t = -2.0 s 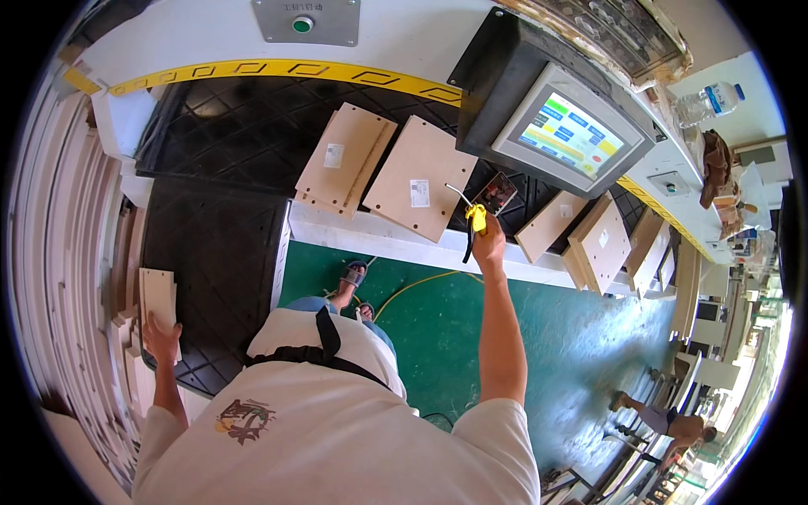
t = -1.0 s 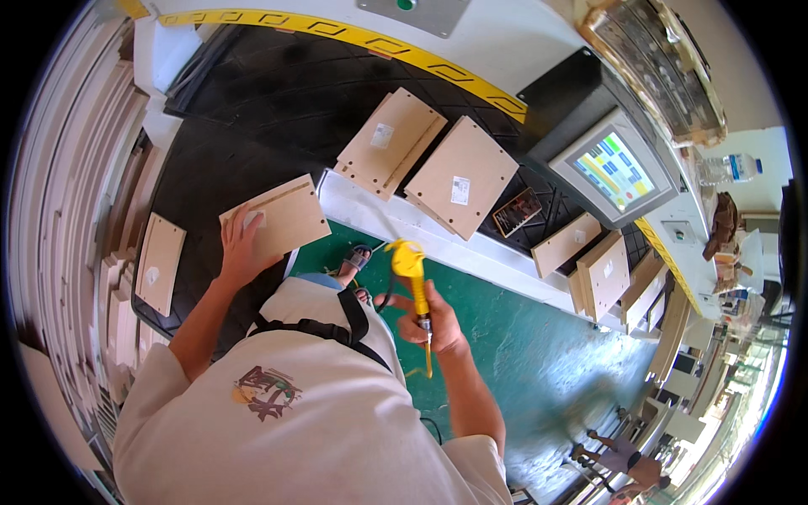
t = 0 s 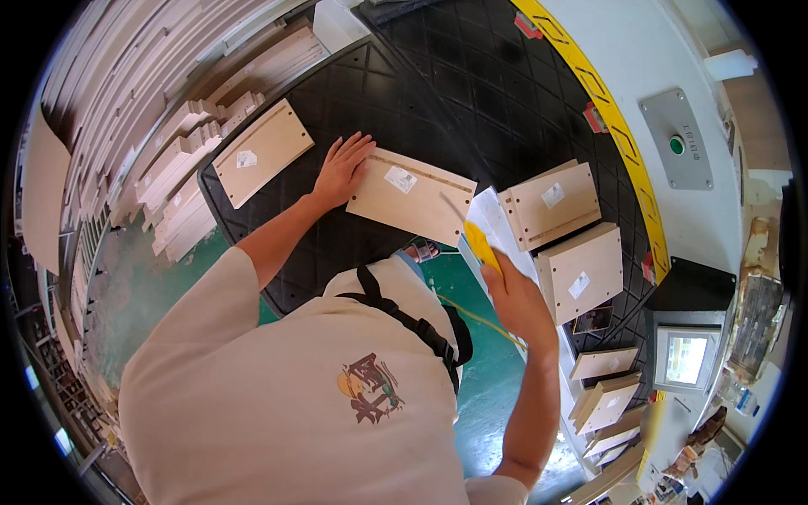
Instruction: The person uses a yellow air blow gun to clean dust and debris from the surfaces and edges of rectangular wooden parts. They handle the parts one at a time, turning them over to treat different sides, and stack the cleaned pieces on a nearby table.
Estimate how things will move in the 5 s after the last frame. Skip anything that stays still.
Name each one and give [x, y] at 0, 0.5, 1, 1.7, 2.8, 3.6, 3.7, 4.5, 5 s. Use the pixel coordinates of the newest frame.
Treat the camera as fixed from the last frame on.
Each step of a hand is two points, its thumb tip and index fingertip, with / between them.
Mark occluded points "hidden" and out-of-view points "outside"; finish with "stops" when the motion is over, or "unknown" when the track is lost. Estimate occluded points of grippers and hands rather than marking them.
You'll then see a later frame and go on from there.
yellow air blow gun: [478, 241] [402, 224] [418, 270] [492, 329] [483, 343] [497, 344] [477, 349] [476, 314] [445, 303]
grooved wooden panel with label: [412, 197] [405, 189] [406, 189] [419, 192] [438, 197] [440, 191] [441, 188] [415, 175] [410, 181]
left hand: [365, 165]/[372, 144] [353, 151]/[367, 135] [368, 156]/[382, 140] [412, 213]/[435, 169] [422, 183]/[456, 205] [406, 168]/[445, 188] [401, 165]/[443, 186] [414, 211]/[431, 159] [354, 174]/[351, 143]
right hand: [482, 275]/[484, 261] [415, 253]/[420, 241] [436, 301]/[432, 282] [499, 357]/[481, 347] [487, 373]/[471, 362] [505, 365]/[489, 356] [492, 369]/[477, 361] [487, 336]/[481, 328] [460, 319]/[467, 306]

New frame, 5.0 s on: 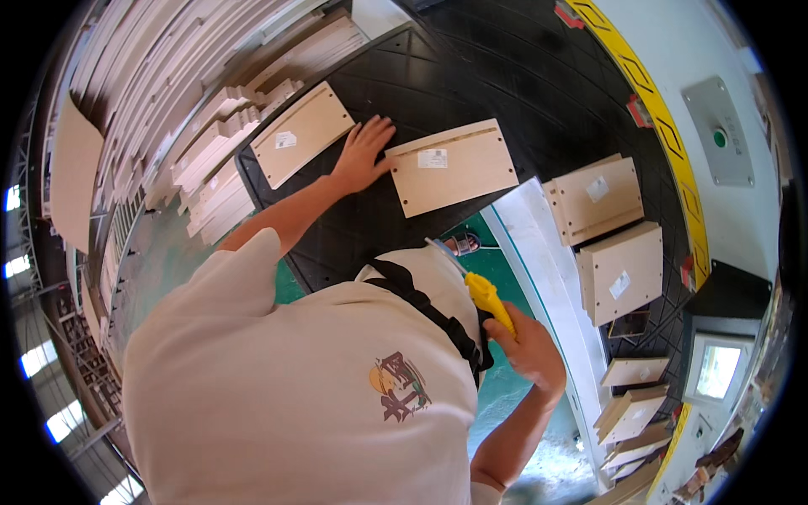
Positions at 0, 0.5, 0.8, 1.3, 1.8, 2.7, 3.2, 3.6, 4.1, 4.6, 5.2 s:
yellow air blow gun: [484, 294] [382, 263] [334, 247] stops
grooved wooden panel with label: [452, 168] [450, 170] [459, 169] [411, 115] [455, 161] [471, 173] [470, 172] [471, 169] [467, 169] [467, 169] [448, 158]
small metal scraper blade: hidden hidden hidden hidden [532, 267] [500, 232] [497, 234] [503, 237] [548, 255] [614, 256] [509, 302]
left hand: [395, 159]/[393, 128] [481, 198]/[491, 145] [490, 184]/[489, 130] [403, 79]/[399, 89] [426, 163]/[413, 178] [481, 155]/[490, 140] [482, 155]/[491, 141] [481, 165]/[496, 154] [473, 231]/[483, 227] [418, 219]/[436, 203] [434, 184]/[473, 139]
right hand: [498, 311]/[505, 299] [350, 262]/[346, 234] [599, 225]/[602, 210] [766, 155]/[770, 156] [542, 275]/[536, 270] [501, 236]/[501, 235] [499, 238]/[501, 236] [500, 237]/[500, 239] [538, 243]/[540, 236] [596, 241]/[603, 233] [520, 284]/[519, 279]

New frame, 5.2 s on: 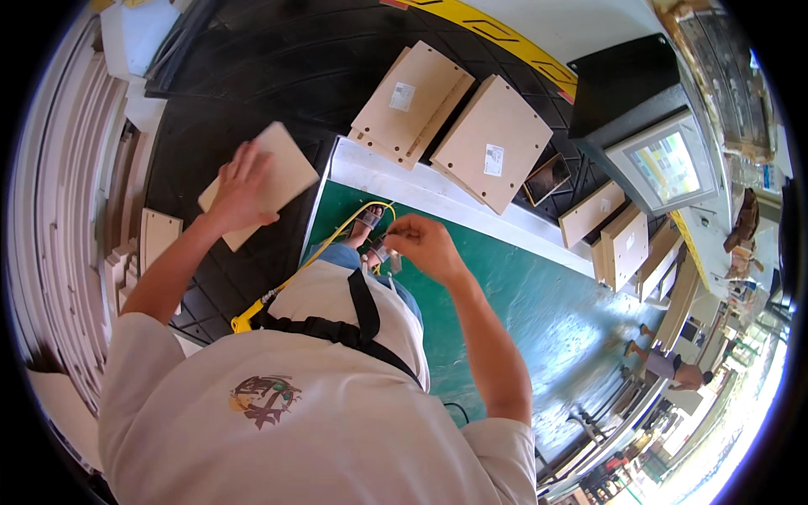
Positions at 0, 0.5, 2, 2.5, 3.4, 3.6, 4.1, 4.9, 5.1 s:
yellow air blow gun: [244, 319] [244, 319] [244, 319] [244, 319] [261, 291] [300, 263] [366, 208] [402, 225] [409, 246]
grooved wooden panel with label: [260, 186] [279, 179] [282, 183] [276, 174] stops
small metal scraper blade: [394, 260] [374, 237] [340, 239] [338, 211] hidden hidden hidden hidden hidden
left hand: [270, 212]/[266, 153] [281, 156]/[259, 127] [291, 143]/[278, 117] [285, 138]/[277, 109] [277, 293]/[275, 279] [338, 284]/[341, 270] [313, 163]/[268, 139] [315, 159]/[327, 142] [289, 139]/[289, 117]
right hand: [390, 238]/[389, 233] [372, 227]/[369, 223] [340, 226]/[343, 224] [345, 203]/[342, 195] [310, 254]/[293, 203] [334, 288]/[310, 252] [370, 228]/[372, 212] [401, 247]/[412, 238] [411, 275]/[417, 266]

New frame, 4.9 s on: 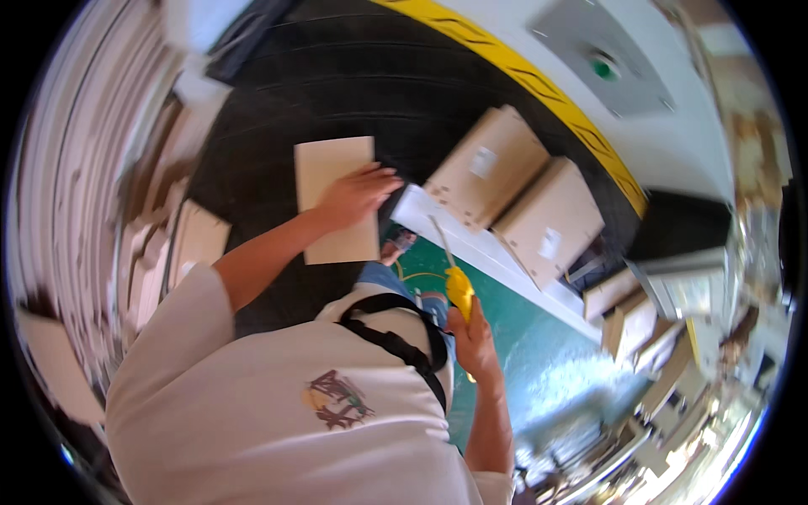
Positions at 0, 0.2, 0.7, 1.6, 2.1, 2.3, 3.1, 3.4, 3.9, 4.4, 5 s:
yellow air blow gun: [460, 289] [466, 313] [469, 357] [478, 390] [471, 380] [479, 364] [481, 327] [474, 372] [456, 393] [490, 377] [490, 359]
grooved wooden panel with label: [337, 199] [337, 199] [336, 195] [340, 264] [379, 274] [399, 277] [469, 245] [429, 146] [489, 163] stops
left hand: [381, 198]/[396, 184] [358, 172]/[363, 150] [372, 191]/[322, 149] [295, 204]/[370, 192] [326, 209]/[406, 200] [352, 209]/[430, 202] [442, 217]/[436, 220] [409, 140]/[399, 131] [460, 151]/[451, 119] [398, 157]/[390, 126] [225, 284]/[183, 254]
right hand: [455, 308]/[463, 298] [461, 338]/[463, 326] [465, 371]/[457, 366] [476, 396]/[469, 385] [463, 385]/[457, 370] [458, 355]/[459, 331] [456, 322]/[456, 305] [460, 369]/[458, 363] [438, 387]/[435, 384] [476, 399]/[466, 374] [495, 373]/[481, 344]

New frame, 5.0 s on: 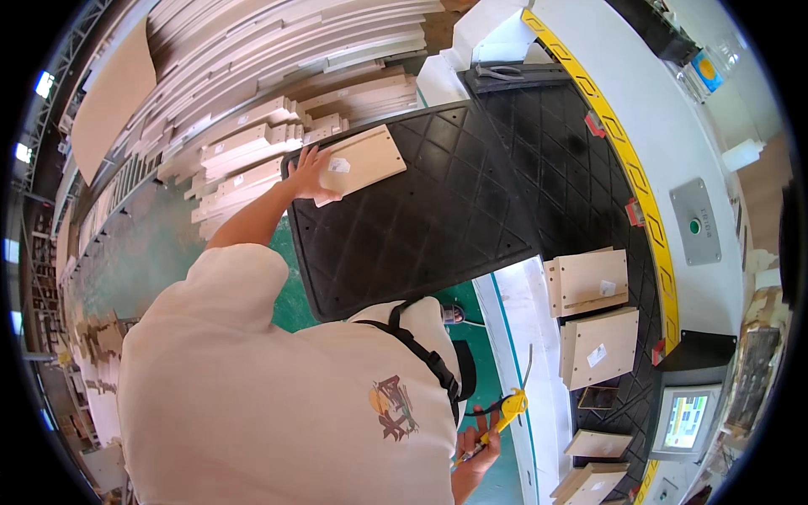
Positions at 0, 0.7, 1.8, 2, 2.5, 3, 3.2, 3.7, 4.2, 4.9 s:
yellow air blow gun: [513, 408] [507, 333] [493, 278] [488, 287] [509, 300] [522, 339] [502, 348] [495, 366] [501, 372] [525, 335]
grooved wooden panel with label: [353, 164] [471, 242] [483, 237] [482, 236] [482, 235] [485, 234] [494, 239] [508, 231] [509, 213] [471, 230]
left hand: [337, 200]/[327, 150] [437, 260]/[475, 218] [423, 241]/[462, 191] [423, 241]/[462, 190] [422, 238]/[464, 190] [454, 254]/[503, 229] [490, 247]/[504, 228] [505, 185]/[532, 225] [508, 213]/[521, 213] [429, 201]/[431, 182]
right hand: [498, 429]/[495, 404] [502, 349]/[508, 345] [500, 293]/[500, 272] [497, 303]/[497, 279] [508, 321]/[515, 303] [521, 355]/[528, 345] [511, 368]/[506, 350] [499, 387]/[497, 369] [500, 393]/[498, 376] [520, 348]/[521, 339]

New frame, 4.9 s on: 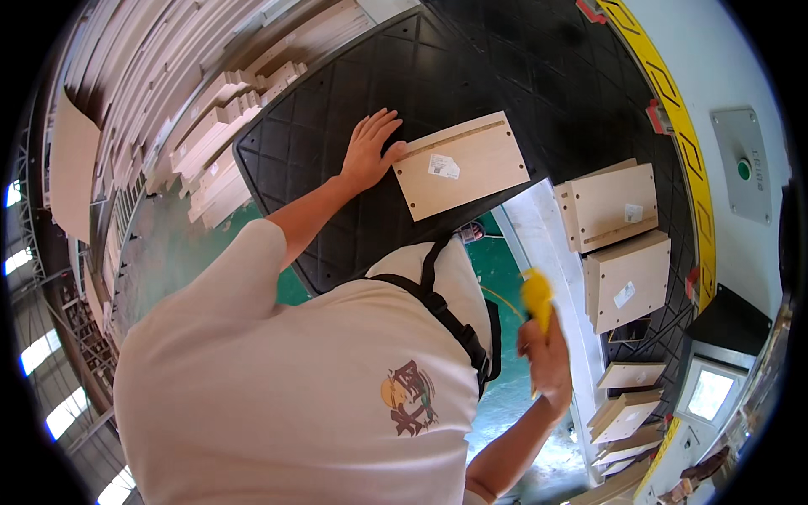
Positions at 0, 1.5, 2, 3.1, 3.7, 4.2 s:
yellow air blow gun: [537, 295] [550, 418] [514, 395] [529, 173] [540, 192] [540, 192]
grooved wooden panel with label: [460, 165] [604, 184] [610, 196] [611, 201] stops
left hand: [401, 144]/[398, 121] [597, 213]/[618, 165] [606, 199]/[621, 164] [580, 125]/[574, 123] [582, 192]/[581, 172] [580, 198]/[572, 185]
right hand: [529, 319]/[534, 298] [495, 417]/[516, 390] [462, 386]/[475, 372] [427, 172]/[447, 139] [608, 322]/[605, 314] [603, 308]/[614, 301]

